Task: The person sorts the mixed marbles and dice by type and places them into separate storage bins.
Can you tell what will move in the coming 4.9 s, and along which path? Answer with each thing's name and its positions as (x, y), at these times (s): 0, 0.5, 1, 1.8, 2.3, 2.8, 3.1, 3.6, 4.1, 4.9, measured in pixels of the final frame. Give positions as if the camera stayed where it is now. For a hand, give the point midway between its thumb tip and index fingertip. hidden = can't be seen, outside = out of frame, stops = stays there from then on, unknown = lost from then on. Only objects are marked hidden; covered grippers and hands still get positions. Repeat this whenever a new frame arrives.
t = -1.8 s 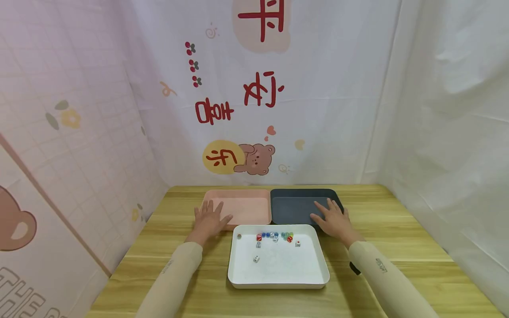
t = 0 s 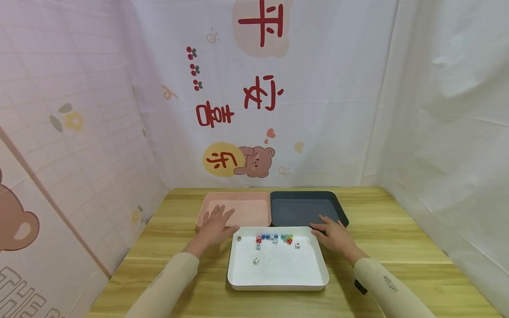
amber glass marble: (239, 238) hidden hidden (240, 238) (241, 238) (244, 224) (241, 211) (237, 209) (239, 210) (264, 219)
left hand: (236, 220) (241, 230) (242, 238) (239, 242) (241, 244) (245, 228) (240, 214) (236, 213) (235, 213) (231, 212)

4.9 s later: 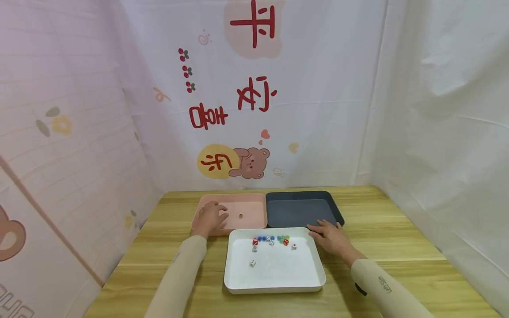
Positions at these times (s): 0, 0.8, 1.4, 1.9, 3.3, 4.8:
left hand: (227, 214) (237, 223) (245, 244) (249, 251) (253, 256) (254, 258)

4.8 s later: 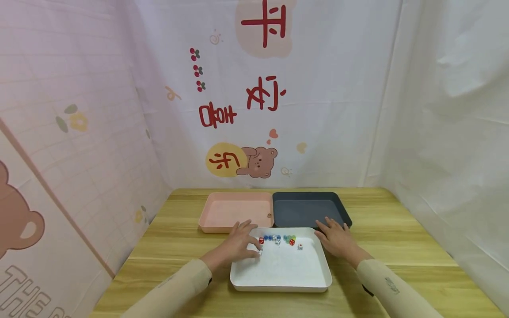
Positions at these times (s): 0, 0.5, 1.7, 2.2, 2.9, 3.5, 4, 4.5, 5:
white die: (260, 253) (263, 238) (273, 211) (281, 208) (289, 209) (288, 216) stops
left hand: (260, 256) (263, 242) (273, 213) (283, 212) (291, 212) (281, 208) (267, 211) (257, 223) (258, 236)

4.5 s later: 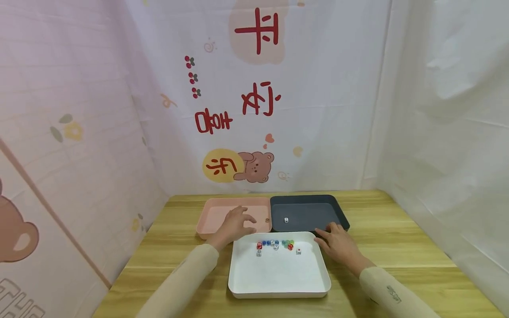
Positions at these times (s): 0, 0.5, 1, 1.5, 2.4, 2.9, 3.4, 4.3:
clear die: (258, 254) (258, 254) (258, 254) (258, 254) (259, 253) (259, 253) (260, 247) (268, 224)
left hand: (256, 229) (257, 241) (259, 252) (260, 256) (260, 256) (260, 256) (260, 251) (268, 230)

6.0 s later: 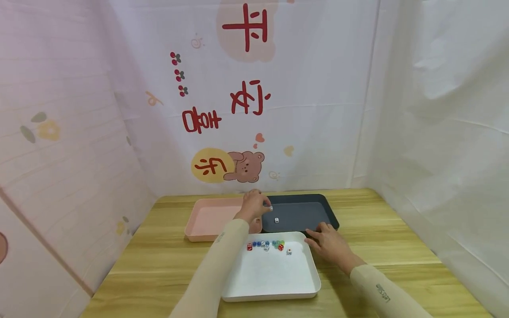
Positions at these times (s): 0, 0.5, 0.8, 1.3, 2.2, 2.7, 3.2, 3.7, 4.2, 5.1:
clear die: (270, 208) (271, 213) (268, 219) stops
left hand: (272, 210) (273, 215) (272, 216) (267, 215) (259, 214) (252, 227) (249, 243) (249, 251) (249, 249) (250, 246)

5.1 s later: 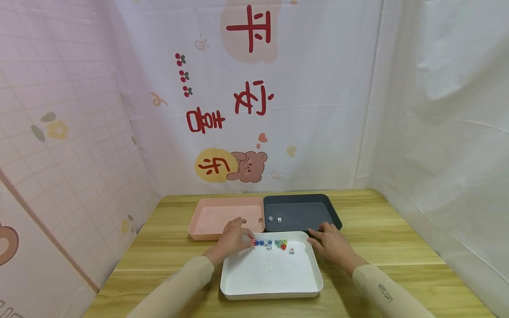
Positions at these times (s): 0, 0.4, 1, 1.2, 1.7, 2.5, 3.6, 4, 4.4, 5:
red die: (254, 242) (258, 226) (267, 210) (268, 209) (272, 213) (274, 219) stops
left hand: (253, 245) (258, 229) (268, 212) (269, 211) (273, 216) (272, 215) (259, 222) (254, 236) (255, 245) (258, 247)

